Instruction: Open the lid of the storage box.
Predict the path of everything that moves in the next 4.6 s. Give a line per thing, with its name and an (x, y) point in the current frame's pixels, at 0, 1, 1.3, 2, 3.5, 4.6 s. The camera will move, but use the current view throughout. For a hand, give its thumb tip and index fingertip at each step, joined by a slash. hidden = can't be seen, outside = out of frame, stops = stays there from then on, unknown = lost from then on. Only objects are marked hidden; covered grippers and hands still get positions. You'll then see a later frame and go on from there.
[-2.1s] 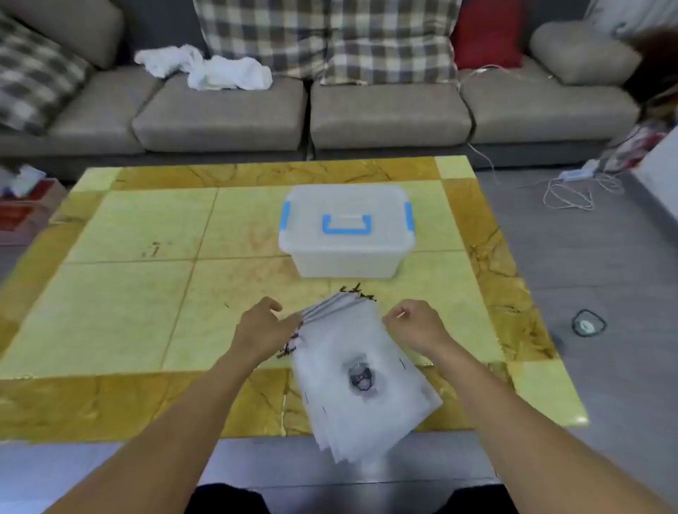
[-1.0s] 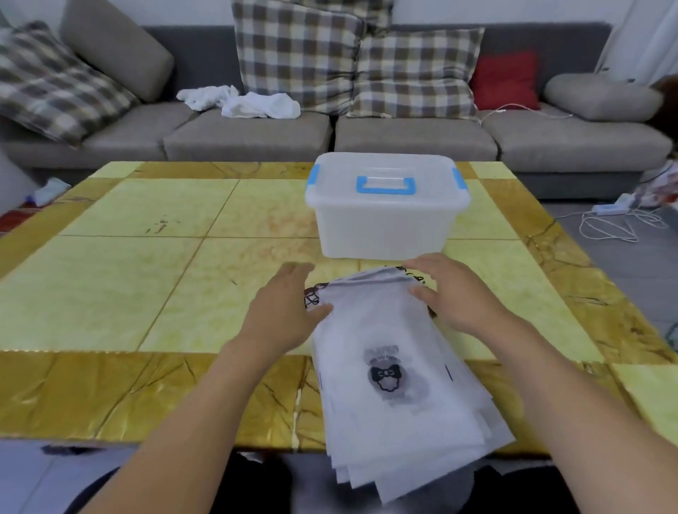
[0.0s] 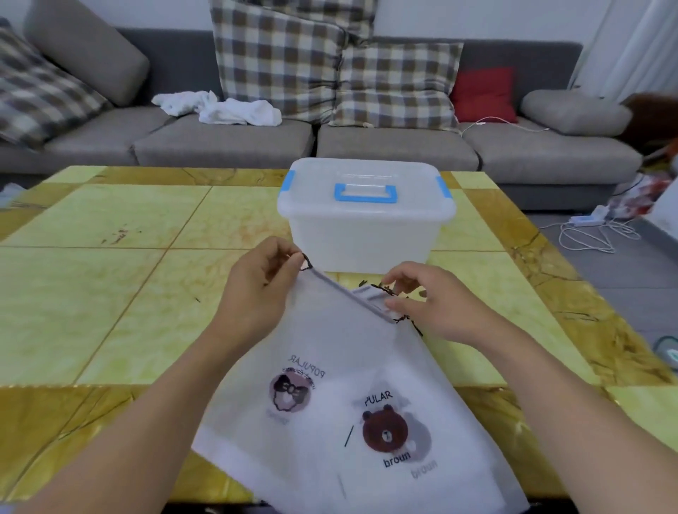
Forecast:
white drawstring bag with black bow print: (297, 387) (344, 382) (355, 383) (339, 384) (325, 346) (327, 352)
left hand: (297, 256)/(304, 264) (307, 275)/(310, 281) (300, 273)/(322, 289) (256, 281)/(264, 287) (360, 283)/(363, 248) (342, 264)/(342, 254)
right hand: (388, 300)/(385, 285) (387, 286)/(401, 315) (403, 282)/(387, 303) (432, 281)/(427, 293) (377, 240)/(363, 223) (336, 306)/(342, 313)

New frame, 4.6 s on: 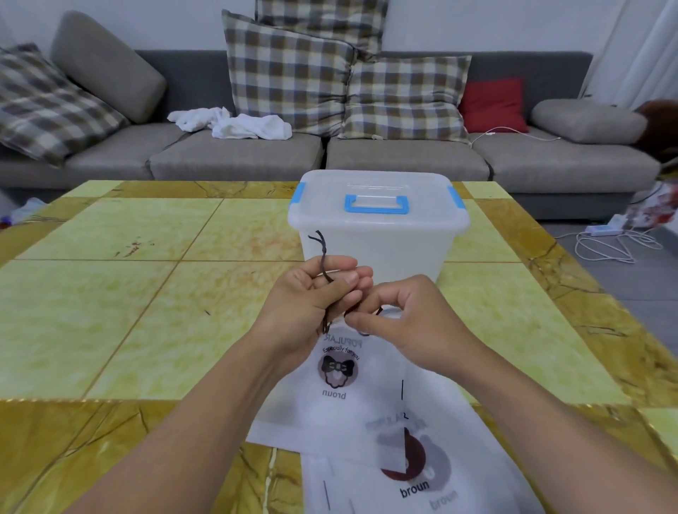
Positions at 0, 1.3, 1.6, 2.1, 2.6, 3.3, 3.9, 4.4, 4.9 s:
white drawstring bag with black bow print: (338, 369) (350, 404) (348, 398) (331, 362) (350, 380) (383, 413) (391, 440) (365, 419) (362, 418)
left hand: (354, 277)/(353, 266) (334, 254)/(353, 252) (286, 254)/(311, 254) (321, 286)/(310, 263) (352, 317)/(316, 309) (345, 282)/(371, 308) (367, 300)/(367, 333) (360, 283)/(374, 294) (365, 290)/(377, 291)
right hand: (348, 320)/(354, 328) (380, 279)/(365, 270) (432, 256)/(437, 239) (368, 323)/(377, 325) (392, 291)/(410, 314) (385, 283)/(405, 309) (370, 300)/(373, 306) (391, 268)/(393, 283) (392, 263)/(399, 280)

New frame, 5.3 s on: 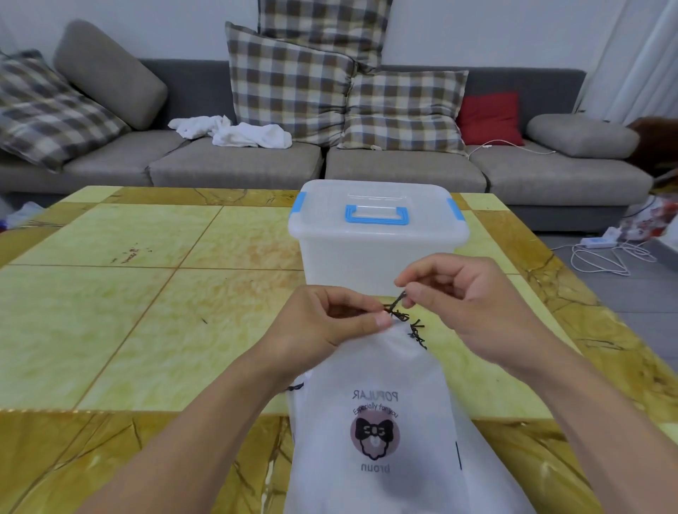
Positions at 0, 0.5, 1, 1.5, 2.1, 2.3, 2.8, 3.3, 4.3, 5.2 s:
white drawstring bag with black bow print: (375, 429) (393, 437) (381, 428) (385, 429) (367, 425) (367, 413) (368, 408) (366, 406) (323, 422) (343, 423)
left hand: (391, 321)/(383, 315) (360, 283)/(385, 308) (343, 271)/(377, 298) (385, 311)/(386, 308) (370, 297)/(375, 299) (368, 294)/(378, 291) (363, 292)/(365, 279) (362, 287)/(363, 285) (372, 311)/(392, 299) (373, 310)/(377, 304)
right hand: (408, 288)/(398, 287) (385, 300)/(376, 301) (374, 307)/(373, 312) (372, 307)/(370, 318) (378, 314)/(379, 320) (382, 311)/(377, 310) (382, 311)/(389, 303) (386, 307)/(391, 300) (377, 331)/(363, 320) (393, 312)/(389, 310)

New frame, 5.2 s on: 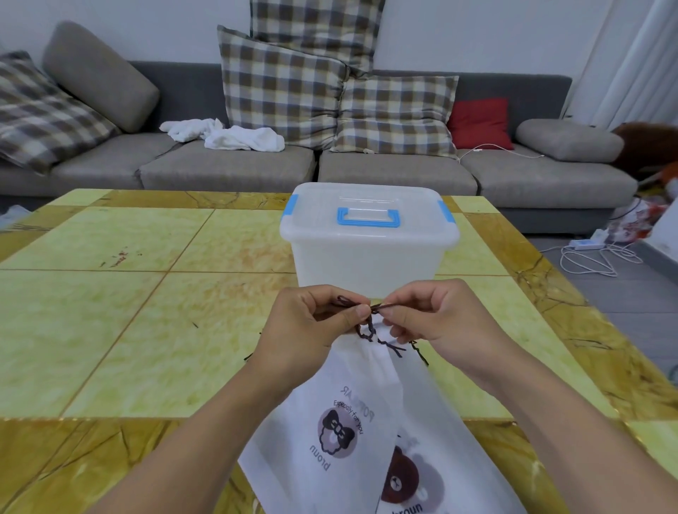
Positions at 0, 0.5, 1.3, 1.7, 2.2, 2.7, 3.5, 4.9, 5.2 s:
white drawstring bag with black bow print: (335, 426) (343, 436) (324, 432) (331, 434) (346, 434) (359, 456) (330, 420) (360, 428) (340, 453)
left hand: (365, 311)/(368, 306) (363, 307)/(369, 308) (357, 307)/(363, 302) (358, 310)/(363, 307) (359, 305)/(368, 297) (365, 305)/(378, 299) (370, 305)/(379, 299) (370, 310)/(383, 302) (372, 303)/(386, 299)
right hand: (384, 313)/(380, 312) (367, 315)/(362, 325) (378, 299)/(358, 327) (357, 331)/(363, 333) (362, 324)/(367, 326) (367, 312)/(365, 306) (392, 312)/(376, 306) (375, 320)/(393, 326) (375, 320)/(401, 316)

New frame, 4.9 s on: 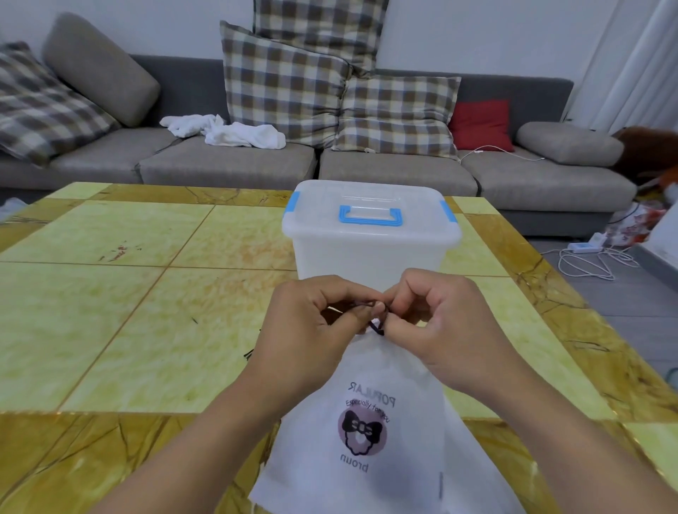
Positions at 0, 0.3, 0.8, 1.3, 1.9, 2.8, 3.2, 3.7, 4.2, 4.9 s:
white drawstring bag with black bow print: (362, 426) (343, 450) (375, 463) (372, 442) (366, 413) (332, 433) (344, 420) (329, 443) (362, 447) (354, 460)
left hand: (374, 308)/(387, 300) (376, 301)/(391, 297) (375, 308)/(385, 303) (378, 312)/(386, 306) (366, 296)/(374, 286) (364, 307)/(384, 301) (371, 321)/(377, 321) (352, 315)/(361, 313) (359, 313)/(375, 314) (379, 322)/(371, 336)
right hand: (378, 318)/(397, 324) (378, 318)/(405, 315) (382, 337)/(388, 316) (386, 318)/(375, 323) (395, 275)/(384, 296) (384, 277)/(414, 326) (373, 337)/(406, 354) (369, 319)/(397, 341) (369, 312)/(389, 336) (361, 316)/(378, 343)

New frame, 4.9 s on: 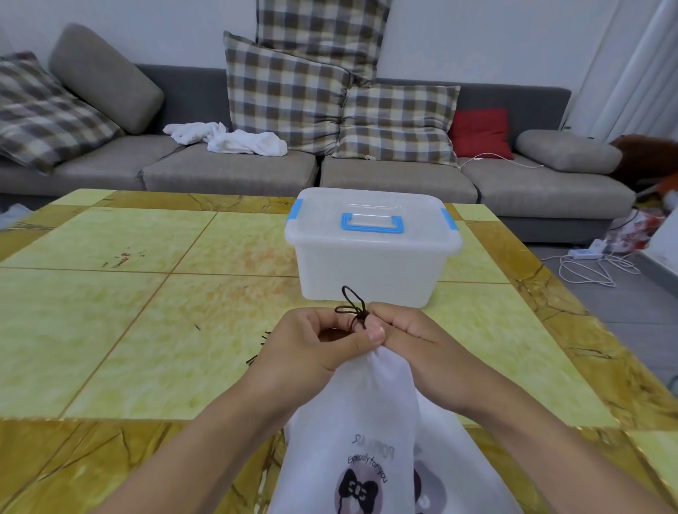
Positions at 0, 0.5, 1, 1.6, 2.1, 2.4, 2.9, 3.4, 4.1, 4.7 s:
white drawstring bag with black bow print: (357, 466) (339, 470) (294, 462) (298, 460) (334, 463) (320, 469) (369, 468) (351, 458) (328, 428) (320, 414)
left hand: (382, 329)/(373, 343) (360, 321)/(367, 345) (333, 325)/(333, 336) (365, 319)/(368, 316) (363, 331)/(372, 312) (355, 323)/(366, 322) (356, 320)/(381, 334) (361, 331)/(366, 335) (330, 335)/(347, 325) (300, 313)/(317, 311)
right hand: (363, 323)/(380, 350) (354, 333)/(380, 352) (363, 327)/(384, 353) (367, 315)/(372, 342) (366, 313)/(374, 341) (367, 321)/(384, 352) (370, 318)/(393, 346) (369, 324)/(392, 350) (366, 328)/(392, 355) (389, 322)/(421, 345)

